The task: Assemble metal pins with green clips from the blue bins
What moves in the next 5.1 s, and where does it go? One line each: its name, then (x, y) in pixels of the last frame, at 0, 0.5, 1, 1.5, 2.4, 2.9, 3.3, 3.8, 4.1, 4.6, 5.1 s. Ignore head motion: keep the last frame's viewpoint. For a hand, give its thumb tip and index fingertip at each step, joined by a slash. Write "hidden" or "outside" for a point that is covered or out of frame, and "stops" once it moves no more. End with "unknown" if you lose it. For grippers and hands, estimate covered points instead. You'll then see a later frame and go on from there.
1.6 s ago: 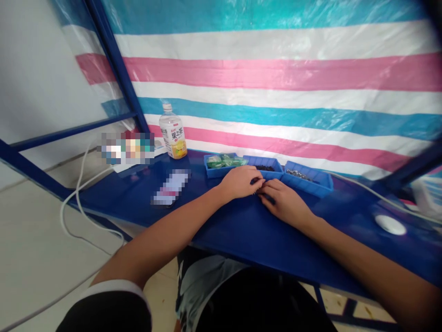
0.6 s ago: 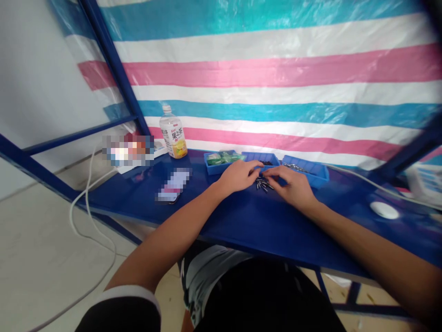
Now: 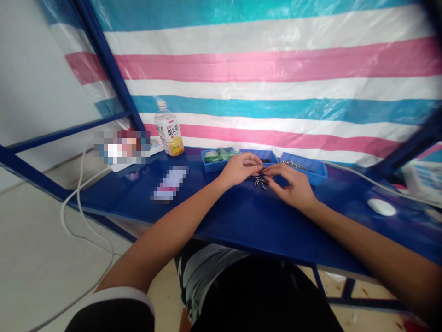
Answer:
small metal pin: (262, 172) (265, 171) (264, 174) (271, 173) (266, 172) (267, 165) (297, 154) hidden hidden hidden hidden
left hand: (264, 168)/(261, 165) (263, 174)/(262, 167) (261, 177)/(266, 167) (266, 172)/(270, 167) (265, 174)/(255, 165) (266, 178)/(261, 167) (258, 182)/(262, 173) (245, 180)/(257, 173) (249, 175)/(263, 169) (267, 176)/(267, 173) (267, 172)/(269, 169)
right hand: (269, 179)/(265, 177) (270, 176)/(267, 173) (268, 179)/(267, 177) (272, 175)/(270, 167) (269, 175)/(264, 170) (269, 172)/(266, 178) (294, 154)/(287, 163) (281, 162)/(277, 176) (278, 165)/(275, 175) (266, 178)/(271, 179) (270, 176)/(272, 171)

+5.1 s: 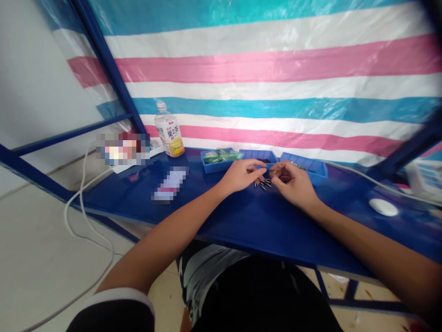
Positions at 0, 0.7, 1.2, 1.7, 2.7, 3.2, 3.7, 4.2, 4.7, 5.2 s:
small metal pin: (271, 173) (267, 174) (265, 173) (265, 172) (281, 161) hidden hidden hidden hidden hidden
small metal pin: hidden hidden hidden hidden hidden hidden hidden hidden (265, 179) (272, 169)
left hand: (266, 172)/(268, 169) (265, 175)/(268, 171) (262, 175)/(254, 167) (266, 173)/(258, 167) (259, 184)/(262, 182) (258, 184)/(261, 182) (255, 181)/(258, 181) (258, 176)/(263, 176) (258, 178)/(264, 180) (260, 174)/(263, 171)
right hand: (269, 176)/(272, 171) (265, 178)/(268, 175) (267, 176)/(270, 170) (265, 177)/(264, 179) (283, 162)/(280, 165) (277, 163)/(276, 174) (276, 165)/(273, 175) (268, 174)/(268, 174) (266, 181)/(265, 179) (269, 173)/(274, 164)

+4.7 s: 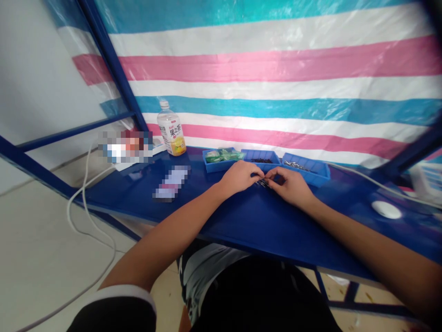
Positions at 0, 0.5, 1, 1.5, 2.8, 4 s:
small metal pin: (266, 179) (273, 170) (269, 172) (266, 170) (264, 171) (286, 162)
left hand: (260, 178)/(265, 180) (261, 174)/(265, 171) (265, 174)/(272, 170) (264, 170)/(265, 167) (264, 172)/(255, 162) (266, 187)/(268, 178)
right hand: (267, 181)/(266, 179) (271, 174)/(275, 164) (268, 174)/(272, 172) (267, 175)/(266, 170) (266, 178)/(267, 173) (293, 157)/(283, 171)

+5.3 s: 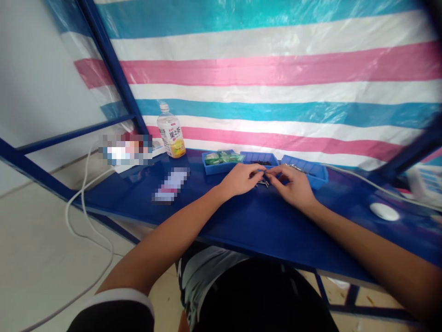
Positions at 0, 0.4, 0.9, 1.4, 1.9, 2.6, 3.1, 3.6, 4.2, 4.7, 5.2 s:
small metal pin: (265, 172) (264, 174) (262, 174) (272, 174) (263, 180) (262, 176) (280, 162) hidden hidden hidden hidden
left hand: (262, 174)/(268, 172) (263, 175)/(264, 173) (262, 178)/(259, 171) (265, 177)/(267, 170) (263, 179)/(265, 176) (263, 179)/(262, 174) (264, 180)/(266, 170) (255, 169)/(263, 166) (258, 172)/(264, 166) (260, 172)/(263, 167) (261, 176)/(265, 174)
right hand: (270, 176)/(267, 175) (267, 181)/(265, 180) (268, 178)/(268, 177) (270, 179)/(271, 173) (262, 185)/(265, 180) (266, 182)/(266, 187) (281, 166)/(275, 174) (259, 189)/(258, 176) (264, 182)/(257, 182) (266, 176)/(265, 167) (266, 176)/(266, 175)

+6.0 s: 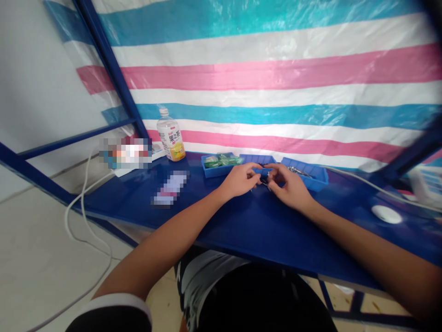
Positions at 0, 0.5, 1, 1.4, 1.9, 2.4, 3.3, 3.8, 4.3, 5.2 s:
left hand: (260, 177)/(263, 170) (261, 178)/(268, 173) (260, 181)/(255, 173) (263, 178)/(256, 171) (254, 166)/(255, 160) (256, 168)/(257, 163) (260, 174)/(261, 168) (262, 177)/(263, 173) (259, 180)/(261, 169) (260, 176)/(266, 174)
right hand: (270, 182)/(265, 170) (265, 181)/(265, 178) (266, 180)/(263, 167) (263, 183)/(261, 186) (280, 165)/(277, 176) (269, 185)/(264, 183) (269, 179)/(265, 170) (263, 179)/(266, 173) (261, 182)/(264, 173) (263, 181)/(265, 178)

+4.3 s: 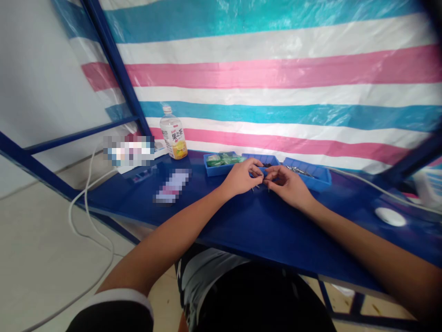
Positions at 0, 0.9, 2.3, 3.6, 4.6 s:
right hand: (263, 181)/(266, 173) (265, 181)/(267, 178) (264, 180)/(262, 181) (267, 185)/(260, 184) (269, 178)/(268, 175)

